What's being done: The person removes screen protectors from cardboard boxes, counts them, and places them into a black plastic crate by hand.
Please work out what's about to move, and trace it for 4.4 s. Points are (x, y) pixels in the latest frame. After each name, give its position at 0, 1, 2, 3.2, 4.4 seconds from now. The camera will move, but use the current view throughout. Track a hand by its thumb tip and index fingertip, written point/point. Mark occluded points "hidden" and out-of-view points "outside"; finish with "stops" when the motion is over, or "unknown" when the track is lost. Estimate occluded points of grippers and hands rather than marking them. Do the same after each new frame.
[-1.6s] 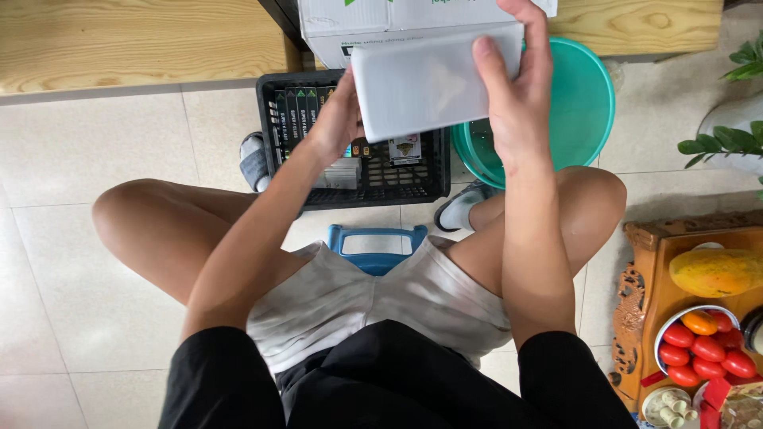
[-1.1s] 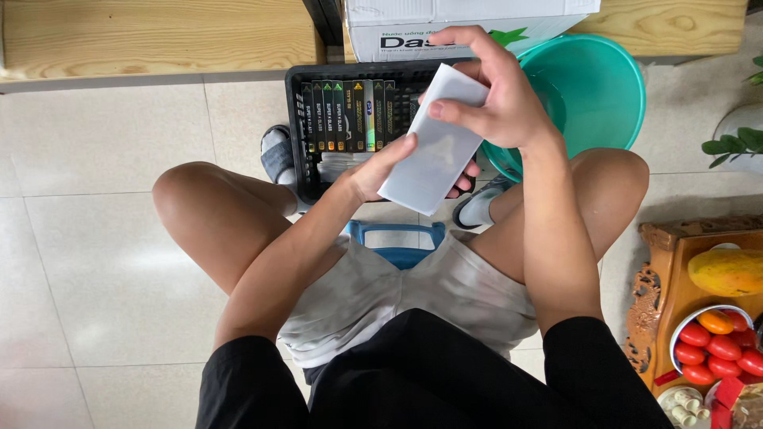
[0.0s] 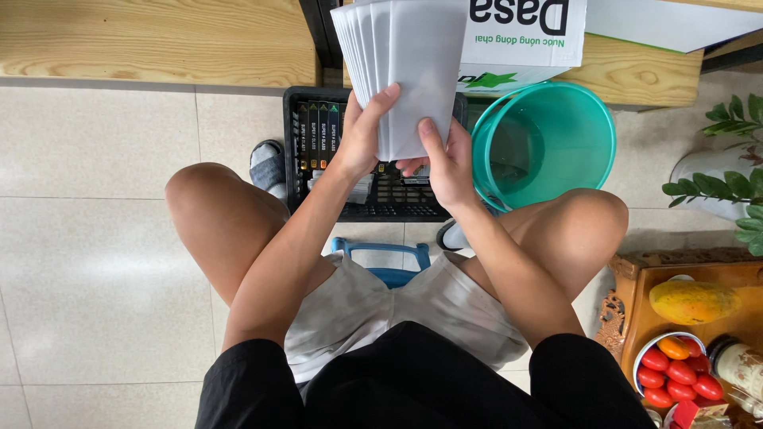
stack of white-sleeved screen protectors: (405, 77) (412, 70) (410, 61) (414, 33) (417, 33)
left hand: (400, 83)/(389, 80) (398, 79)/(402, 60) (362, 71)/(389, 64) (354, 43)/(366, 35) (323, 59)/(379, 33)
right hand: (427, 122)/(415, 130) (437, 114)/(432, 111) (442, 115)/(435, 103) (462, 92)/(455, 95) (462, 93)/(452, 99)

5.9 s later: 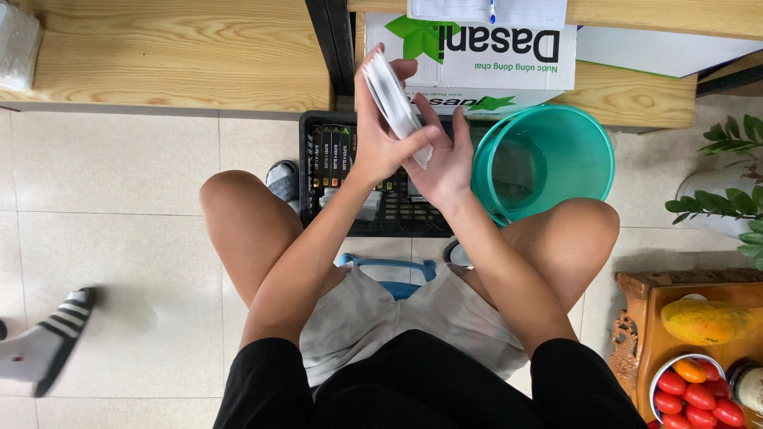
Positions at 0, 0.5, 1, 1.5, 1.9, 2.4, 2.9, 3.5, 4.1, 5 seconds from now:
stack of white-sleeved screen protectors: (397, 107) (387, 99) (352, 108) (345, 143) (322, 152) stops
white paper sleeve: hidden hidden hidden hidden hidden hidden (385, 123) (433, 113) (429, 133) (456, 184)
black Super Glass screen protector: hidden hidden hidden hidden hidden hidden hidden (442, 55) (443, 74) (493, 137)
left hand: (436, 130)/(383, 49) (434, 131)/(369, 49) (391, 123)/(331, 69) (362, 123)/(287, 82) (405, 167)/(369, 113) (411, 170)/(379, 117) (379, 117)/(332, 83) (441, 114)/(440, 123) (438, 130)/(434, 137) (462, 184)/(464, 181)
right hand: (459, 109)/(419, 98) (438, 115)/(408, 99) (412, 133)/(369, 118) (361, 170)/(371, 166) (319, 166)/(334, 180) (330, 170)/(339, 170) (402, 147)/(410, 148) (416, 165)/(415, 179) (495, 105)/(469, 108) (530, 85)/(516, 93)

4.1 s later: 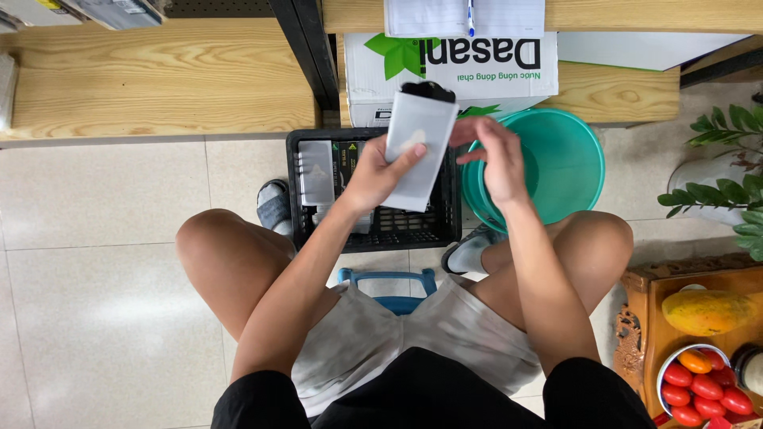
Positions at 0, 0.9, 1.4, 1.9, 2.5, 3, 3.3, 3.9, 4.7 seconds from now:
white paper sleeve: (417, 153) (448, 200) (447, 209) (408, 126) (397, 103) (394, 102) (394, 103) (391, 99) (403, 135)
black Super Glass screen protector: (427, 93) (482, 153) (503, 113) (460, 128) (435, 131) (434, 131) (435, 130) (434, 129) (422, 116)
left hand: (425, 149)/(422, 156) (454, 201)/(455, 195) (452, 209)/(454, 209) (400, 115)/(408, 127) (407, 103)/(409, 122) (406, 106)/(407, 125) (405, 107)/(409, 123) (400, 102)/(400, 124) (409, 116)/(421, 109)
right hand: (481, 121)/(455, 124) (514, 100)/(502, 108) (533, 122)/(475, 97) (488, 128)/(440, 117) (460, 138)/(412, 133) (459, 138)/(410, 136) (459, 139)/(411, 135) (458, 141)/(409, 134) (444, 135)/(453, 108)

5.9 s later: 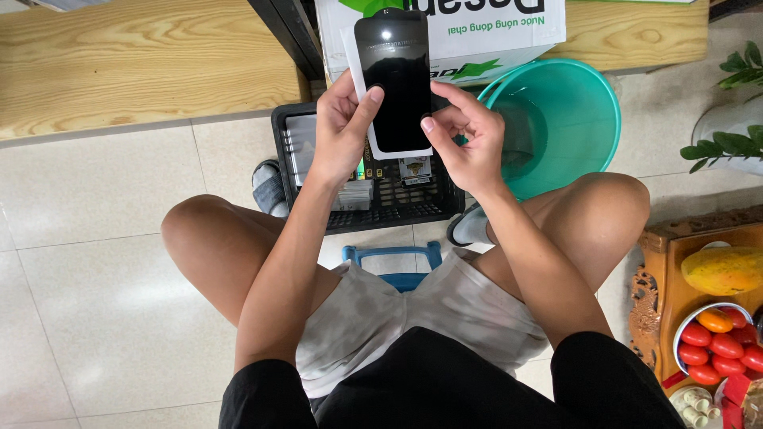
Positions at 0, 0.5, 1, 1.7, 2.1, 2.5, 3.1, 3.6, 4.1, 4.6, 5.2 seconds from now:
white paper sleeve: (362, 91) (358, 94) (383, 117) (421, 146) (429, 171) (432, 166) (422, 166) (396, 141) (342, 120) (340, 130) (366, 146)
black Super Glass screen protector: (396, 81) (398, 83) (413, 92) (509, 53) (472, 63) (492, 75) (464, 107) hidden hidden hidden hidden
left hand: (380, 88)/(387, 85) (379, 88)/(384, 93) (407, 112)/(393, 104) (429, 130)/(426, 142) (441, 153)/(440, 161) (439, 144)/(444, 150) (433, 141)/(441, 145) (396, 109)/(409, 115) (299, 88)/(330, 82) (268, 109)/(306, 96) (394, 162)/(418, 182)
right hand: (425, 119)/(430, 87) (426, 123)/(434, 90) (400, 128)/(436, 81) (541, 73)/(496, 38) (503, 84)/(446, 68) (547, 61)/(470, 43) (550, 67)/(499, 40) (454, 100)/(434, 75) (382, 156)/(387, 169) (378, 163)/(384, 175) (376, 174)/(382, 188)

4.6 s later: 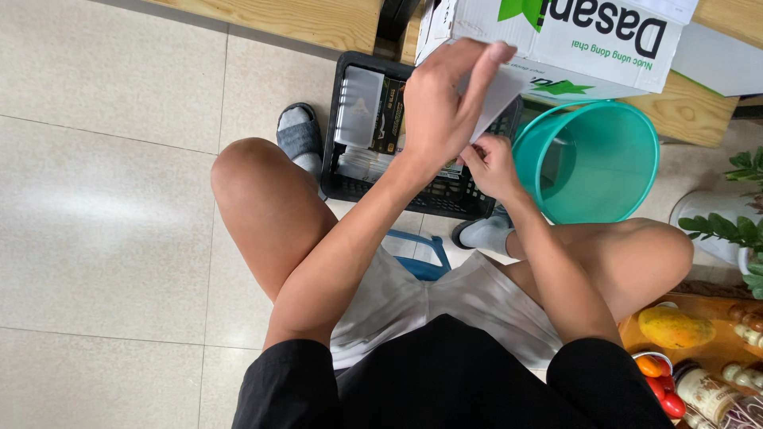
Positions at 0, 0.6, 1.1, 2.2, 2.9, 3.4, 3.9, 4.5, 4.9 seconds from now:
white paper sleeve: (494, 101) (424, 123) (428, 112) stops
white paper sleeve: hidden hidden hidden (524, 96) (519, 108) (548, 115) (538, 128) (553, 147) (538, 142)
black Super Glass screen protector: hidden hidden hidden hidden hidden hidden hidden (625, 122) (683, 112)
left hand: (498, 54)/(513, 55) (560, 155)/(556, 181) (562, 150)/(553, 178) (536, 75)/(492, 30) (551, 88)/(538, 59) (536, 145)/(560, 77) (519, 154)/(553, 91) (565, 185)/(578, 114) (562, 136)/(559, 101)
right hand: (462, 146)/(461, 159) (418, 154)/(417, 170) (378, 129)/(385, 138) (541, 123)/(556, 123) (507, 163)/(519, 164) (585, 119)/(573, 120) (563, 123)/(563, 123) (614, 160)/(600, 97) (735, 128)/(691, 69)

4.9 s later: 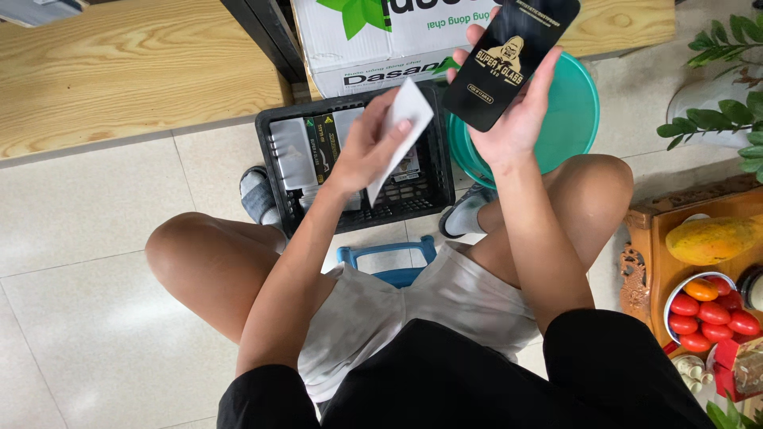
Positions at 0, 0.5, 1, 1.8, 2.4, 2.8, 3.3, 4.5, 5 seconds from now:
white paper sleeve: (399, 137) (368, 106) (345, 83) (345, 82) (348, 96) (372, 101) (343, 98) stops
black Super Glass screen protector: (509, 57) (412, 111) (391, 105) (394, 106) (398, 103) (392, 83) (375, 94) stops
left hand: (408, 126)/(406, 92) (372, 81)/(382, 106) (355, 74)/(366, 97) (355, 75)/(358, 102) (357, 78)/(365, 103) (361, 84)/(387, 97) (368, 84)/(365, 63) (368, 89)/(363, 62) (369, 85)/(363, 71)
right hand: (556, 53)/(498, 16) (441, 104)/(388, 107) (423, 107)/(365, 112) (424, 109)/(368, 116) (429, 116)/(378, 118) (396, 119)/(410, 84) (407, 114)/(404, 86) (404, 124)/(408, 98) (401, 118)/(408, 87)

